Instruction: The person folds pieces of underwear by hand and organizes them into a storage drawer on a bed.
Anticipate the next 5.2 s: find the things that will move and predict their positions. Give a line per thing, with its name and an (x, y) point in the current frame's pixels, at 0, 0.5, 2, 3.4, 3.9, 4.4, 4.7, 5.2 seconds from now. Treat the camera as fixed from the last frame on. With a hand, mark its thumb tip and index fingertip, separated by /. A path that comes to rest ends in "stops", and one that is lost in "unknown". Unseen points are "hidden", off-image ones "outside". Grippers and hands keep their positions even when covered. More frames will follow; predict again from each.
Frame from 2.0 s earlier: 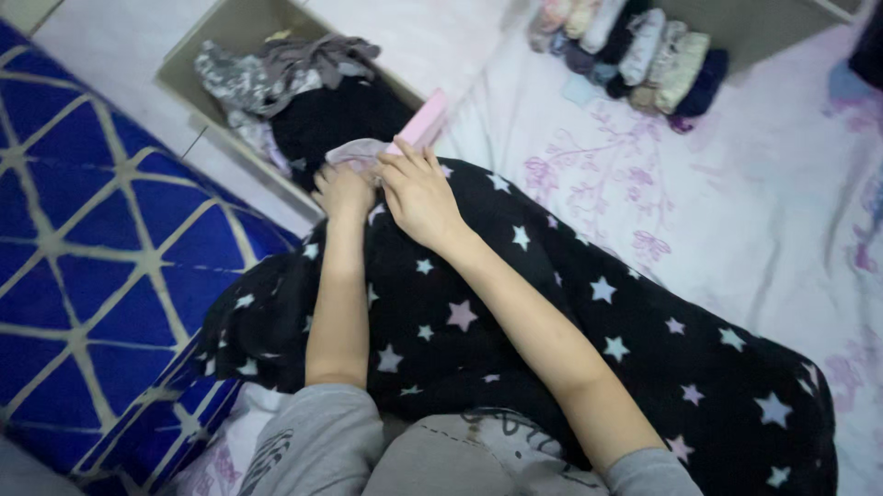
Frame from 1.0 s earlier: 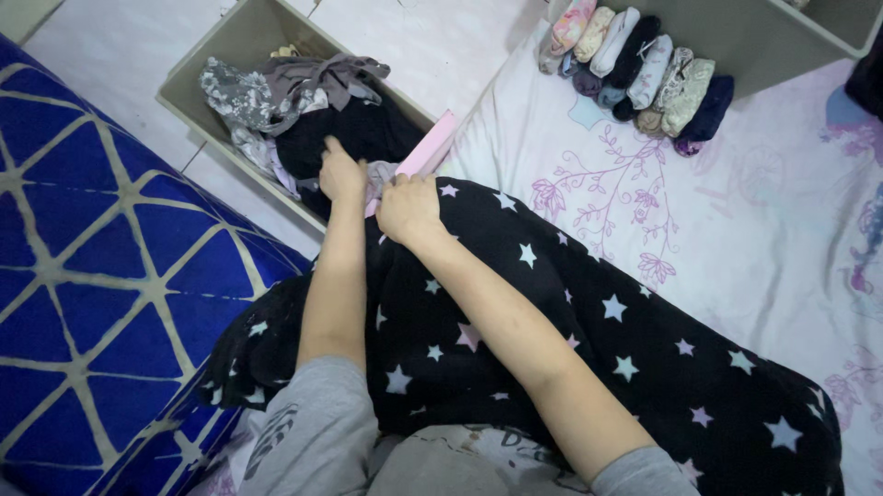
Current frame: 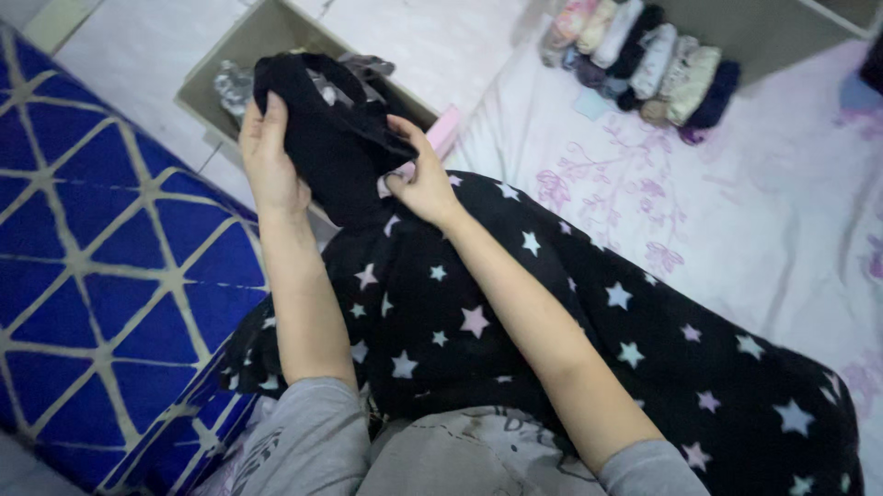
black thong underwear: (331, 141) (580, 244) (661, 290) (685, 246) (679, 237) (741, 210) (736, 226) (802, 178)
left hand: (272, 95)/(283, 71) (564, 173)/(565, 162) (647, 261)/(650, 254) (630, 149)/(605, 151) (609, 136)/(616, 132) (643, 130)/(642, 115) (627, 148)/(617, 144) (631, 126)/(633, 104)
right hand: (388, 182)/(391, 125) (621, 253)/(607, 243) (689, 280)/(698, 277) (785, 274)/(790, 280) (777, 271)/(798, 273) (825, 271)/(849, 260) (868, 293)/(876, 287) (874, 272)/outside

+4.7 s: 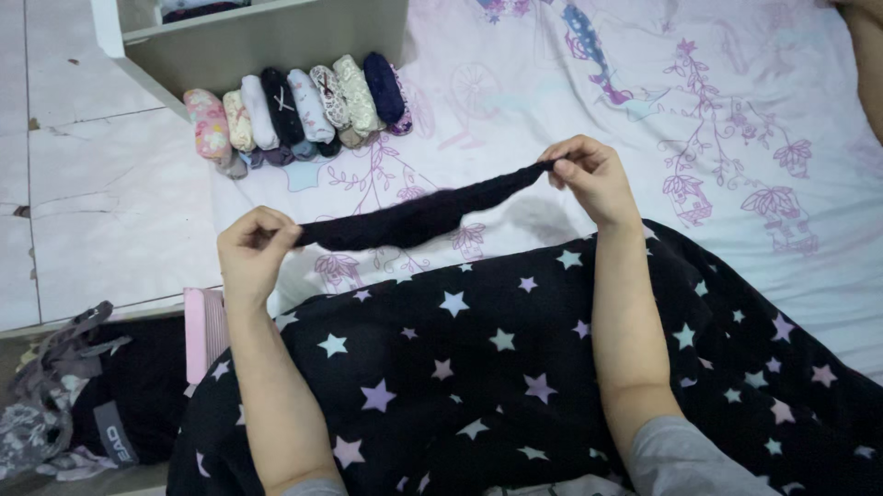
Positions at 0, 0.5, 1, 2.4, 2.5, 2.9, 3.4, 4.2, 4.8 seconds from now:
black thong underwear: (414, 220) (416, 150) (408, 179) (412, 193) (413, 197) (409, 198) (417, 224) (416, 219) (415, 206)
left hand: (299, 227)/(288, 232) (290, 206)/(270, 193) (330, 242)/(336, 229) (402, 244)/(406, 235) (401, 248)/(408, 240) (435, 251)/(421, 238) (450, 251)/(438, 208) (410, 210)/(382, 179) (415, 223)/(426, 248)
right hand: (554, 165)/(555, 156) (542, 149)/(544, 138) (508, 200)/(499, 194) (447, 235)/(441, 227) (450, 233)/(446, 231) (441, 216)/(443, 208) (401, 181)/(409, 173) (413, 203)/(427, 163) (432, 226)/(438, 246)

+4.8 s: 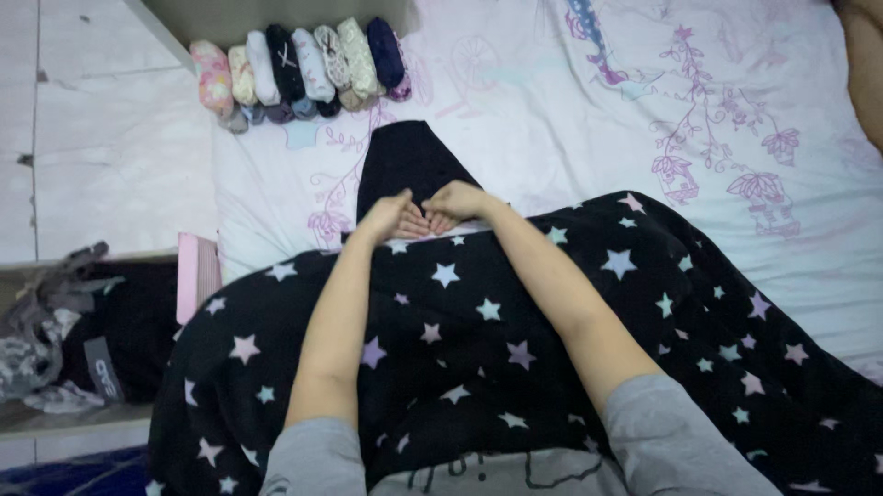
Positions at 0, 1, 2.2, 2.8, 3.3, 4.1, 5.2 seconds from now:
left hand: (409, 189)/(419, 215) (393, 221)/(395, 215) (421, 206)/(409, 208) (428, 229)/(418, 216) (377, 244)/(348, 213) (348, 218)/(338, 225) (373, 221)/(369, 211)
right hand: (426, 193)/(431, 213) (447, 215)/(441, 208) (453, 203)/(459, 199) (446, 220)/(460, 221) (470, 223)/(473, 207) (500, 210)/(496, 203) (454, 198)/(452, 192)

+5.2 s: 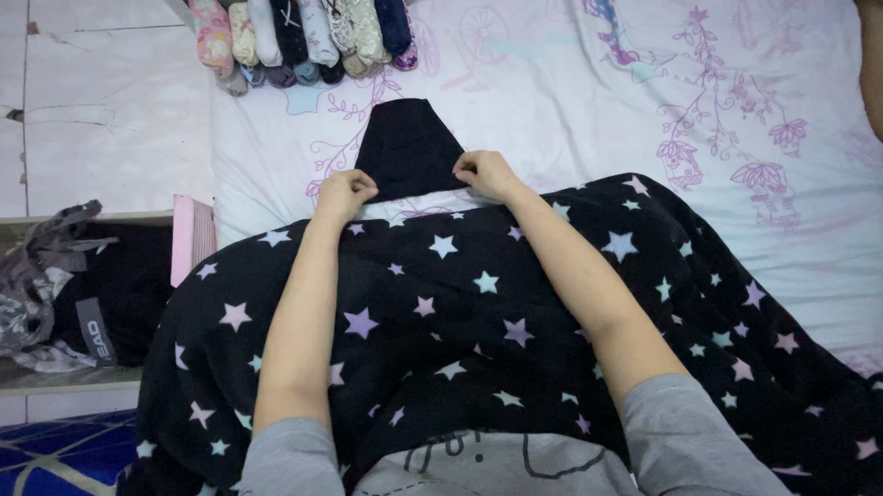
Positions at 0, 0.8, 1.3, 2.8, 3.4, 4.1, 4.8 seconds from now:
black thong underwear: (408, 152) (410, 148) (412, 147) (419, 177) stops
grey floral lace bra: (25, 292) (25, 292) (25, 292) (25, 292) (59, 289) (325, 204) (393, 202)
left hand: (375, 195)/(371, 185) (421, 186)/(412, 181) (427, 183)/(407, 180) (84, 332)/(58, 323) (21, 302)/(1, 305) (316, 220)/(315, 193) (383, 212)/(362, 203)
right hand: (459, 176)/(457, 170) (428, 195)/(431, 188) (435, 181)/(444, 178) (189, 356)/(185, 344) (206, 331)/(200, 320) (349, 221)/(337, 197) (426, 206)/(406, 193)

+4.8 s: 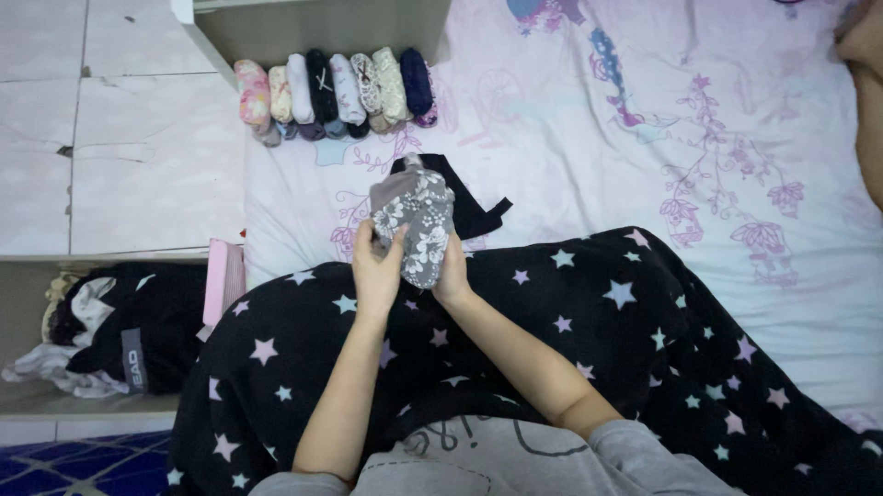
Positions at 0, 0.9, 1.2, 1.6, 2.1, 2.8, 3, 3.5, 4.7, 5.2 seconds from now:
grey floral lace bra: (413, 220) (390, 222) (394, 224) (409, 225) (410, 230) (367, 164) (373, 168) (410, 167) (421, 197) (380, 187)
left hand: (404, 228)/(385, 220) (380, 220)/(365, 210) (367, 219)/(361, 208) (342, 217)/(347, 218) (394, 214)/(386, 206) (333, 155)/(341, 135) (339, 153)/(357, 144) (373, 187)/(353, 159) (402, 187)/(353, 154) (363, 176)/(354, 165)
right hand: (443, 223)/(424, 212) (435, 227)/(435, 209) (446, 203)/(434, 205) (452, 205)/(457, 194) (441, 227)/(438, 206) (455, 211)/(466, 173) (423, 214)/(452, 171) (409, 117)/(393, 109) (425, 172)/(406, 166) (436, 236)/(425, 223)

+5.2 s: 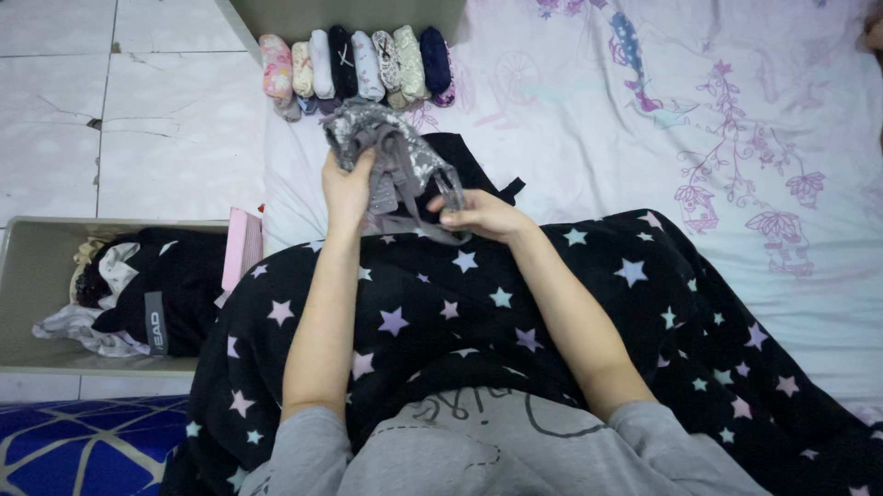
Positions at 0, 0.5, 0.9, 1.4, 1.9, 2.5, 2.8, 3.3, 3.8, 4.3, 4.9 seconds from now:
grey floral lace bra: (389, 165) (424, 167) (413, 157) (395, 146) (405, 156) (443, 122) outside outside outside outside (426, 9)
left hand: (373, 153)/(365, 142) (420, 168)/(397, 151) (414, 151)/(410, 142) (388, 140)/(373, 130) (403, 147)/(392, 136) (461, 179)/(462, 114) (420, 23)/outside outside (406, 73)/(385, 69) (411, 36)/(415, 48) (404, 12)/(402, 23)
right hand: (443, 216)/(432, 204) (429, 140)/(430, 133) (424, 155)/(420, 140) (441, 195)/(439, 173) (441, 178)/(434, 155) (465, 134)/(447, 126) (454, 27)/(446, 4) outside outside outside (400, 6)/outside

